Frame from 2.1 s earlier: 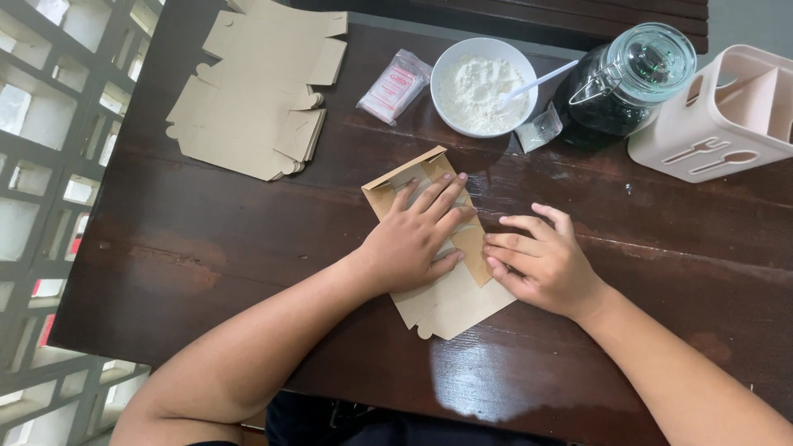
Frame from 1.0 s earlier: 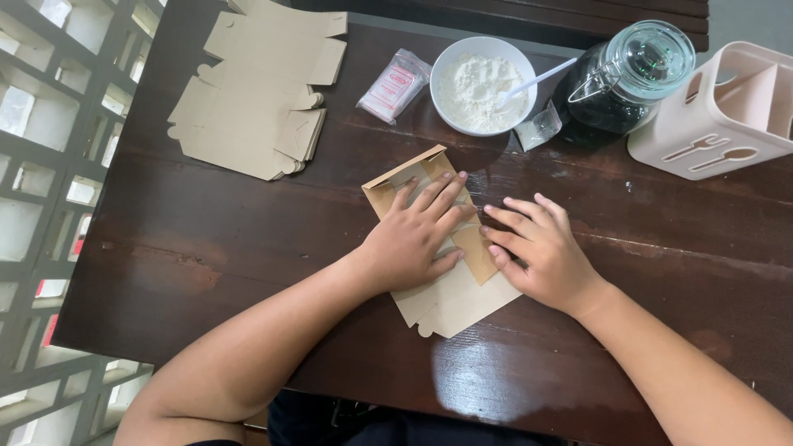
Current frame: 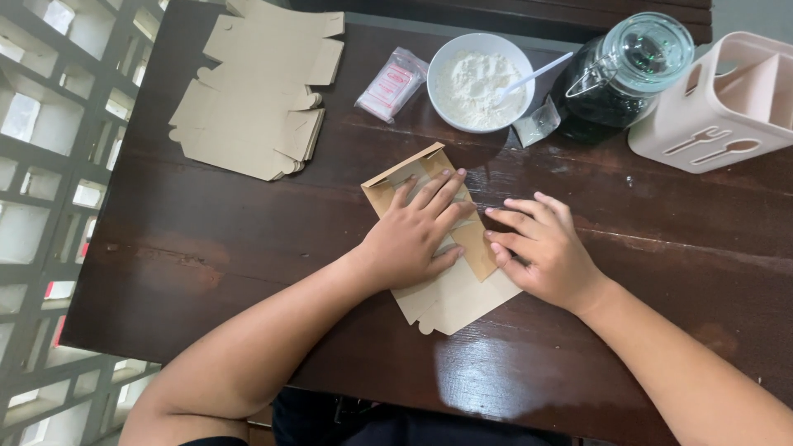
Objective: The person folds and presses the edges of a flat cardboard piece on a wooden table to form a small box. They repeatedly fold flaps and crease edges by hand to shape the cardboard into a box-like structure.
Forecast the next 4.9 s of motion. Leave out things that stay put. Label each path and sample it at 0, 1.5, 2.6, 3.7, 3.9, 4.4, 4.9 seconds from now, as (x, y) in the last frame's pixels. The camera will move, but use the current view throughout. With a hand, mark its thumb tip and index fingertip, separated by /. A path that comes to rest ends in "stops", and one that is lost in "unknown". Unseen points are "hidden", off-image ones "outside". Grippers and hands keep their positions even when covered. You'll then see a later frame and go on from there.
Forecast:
right hand: (493, 244)/(488, 240) (494, 241)/(488, 235) (491, 246)/(490, 242) (487, 242)/(480, 226) (492, 243)/(489, 236) (481, 231)/(485, 226) (486, 251)/(514, 248)

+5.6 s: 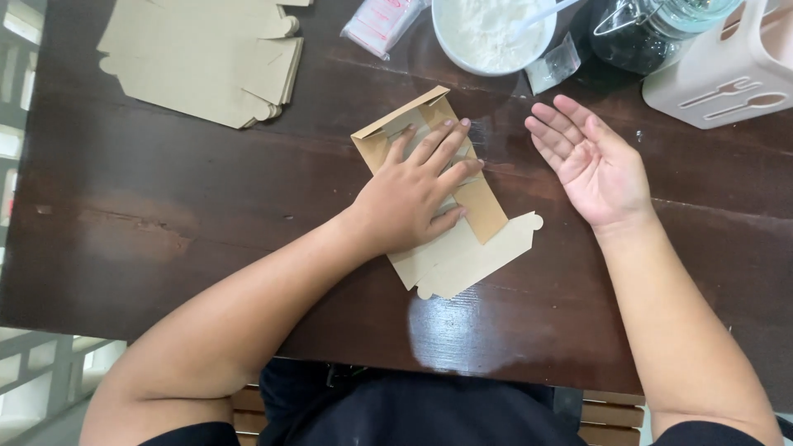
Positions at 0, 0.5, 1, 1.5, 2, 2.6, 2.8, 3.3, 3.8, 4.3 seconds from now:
partly folded brown cardboard box: (441, 196) (441, 192) (442, 194) (443, 193) (432, 215) (430, 220) (430, 221) stops
left hand: (459, 212)/(473, 167) (468, 212)/(477, 164) (466, 213)/(476, 165) (464, 211)/(474, 179) (466, 237)/(471, 211) (458, 248)/(459, 222) (456, 250)/(458, 225) (458, 249)/(459, 225) stops
right hand: (591, 121)/(558, 99) (513, 194)/(504, 217) (517, 187)/(506, 213) (497, 197)/(504, 208) (484, 271)/(483, 261) (479, 273)/(478, 265) (481, 269)/(480, 261) (478, 273)/(477, 263) (477, 289)/(477, 277) (487, 291)/(486, 279)

